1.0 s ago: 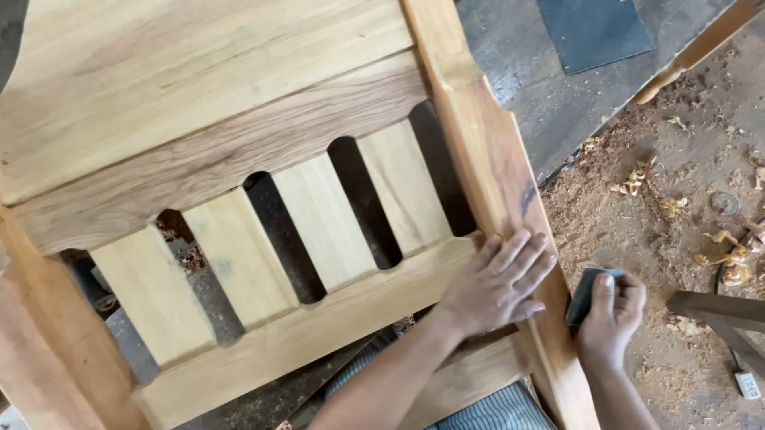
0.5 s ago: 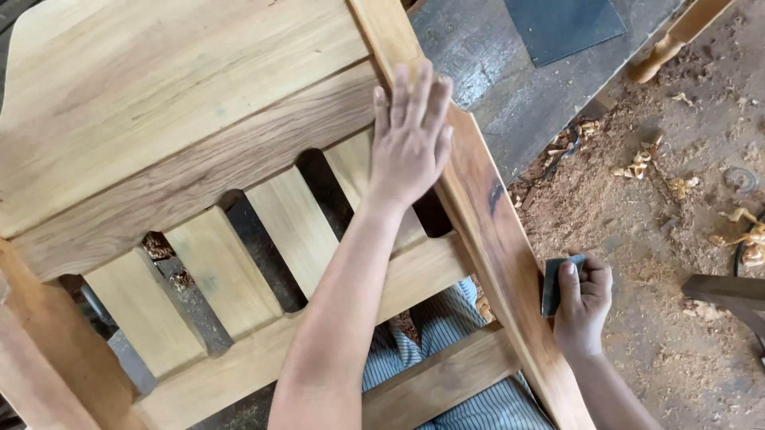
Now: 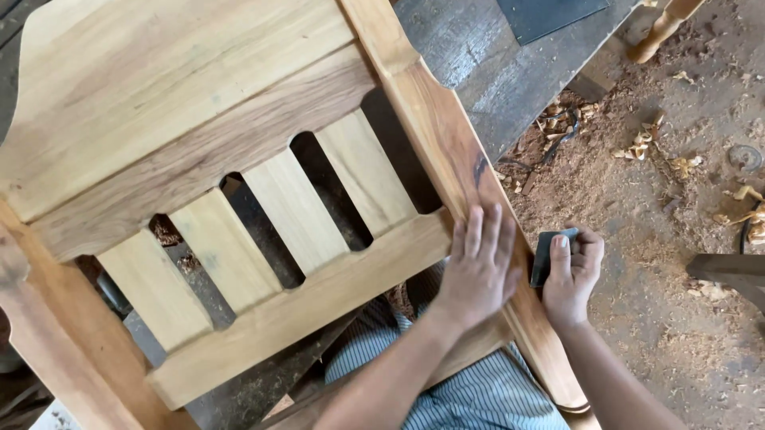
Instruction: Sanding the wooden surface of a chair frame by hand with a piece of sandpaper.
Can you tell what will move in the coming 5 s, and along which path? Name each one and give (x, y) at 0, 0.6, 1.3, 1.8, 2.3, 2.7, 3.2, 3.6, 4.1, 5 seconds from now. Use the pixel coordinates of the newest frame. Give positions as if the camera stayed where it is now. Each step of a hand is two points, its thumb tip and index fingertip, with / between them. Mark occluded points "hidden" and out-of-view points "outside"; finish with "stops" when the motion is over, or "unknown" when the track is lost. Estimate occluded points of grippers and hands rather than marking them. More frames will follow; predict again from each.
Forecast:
small folded dark sandpaper: (549, 256) (554, 256) (513, 282) (472, 219) (467, 207) (489, 242) (499, 258) (484, 227) (488, 227) (473, 197)
left hand: (517, 264)/(502, 213) (469, 307)/(458, 265) (308, 270)/(264, 249) (269, 269)/(221, 256) (267, 268)/(220, 255) (270, 271)/(221, 255) (271, 269)/(222, 255) (269, 270)/(222, 255) (271, 269)/(223, 254) (275, 273)/(226, 256)
right hand: (561, 239)/(569, 227) (565, 242)/(577, 229) (496, 282)/(518, 252) (456, 224)/(476, 196) (452, 209)/(472, 182) (472, 238)/(494, 212) (481, 252)/(505, 226) (467, 227)/(488, 198) (471, 227)/(490, 199) (457, 202)/(474, 177)

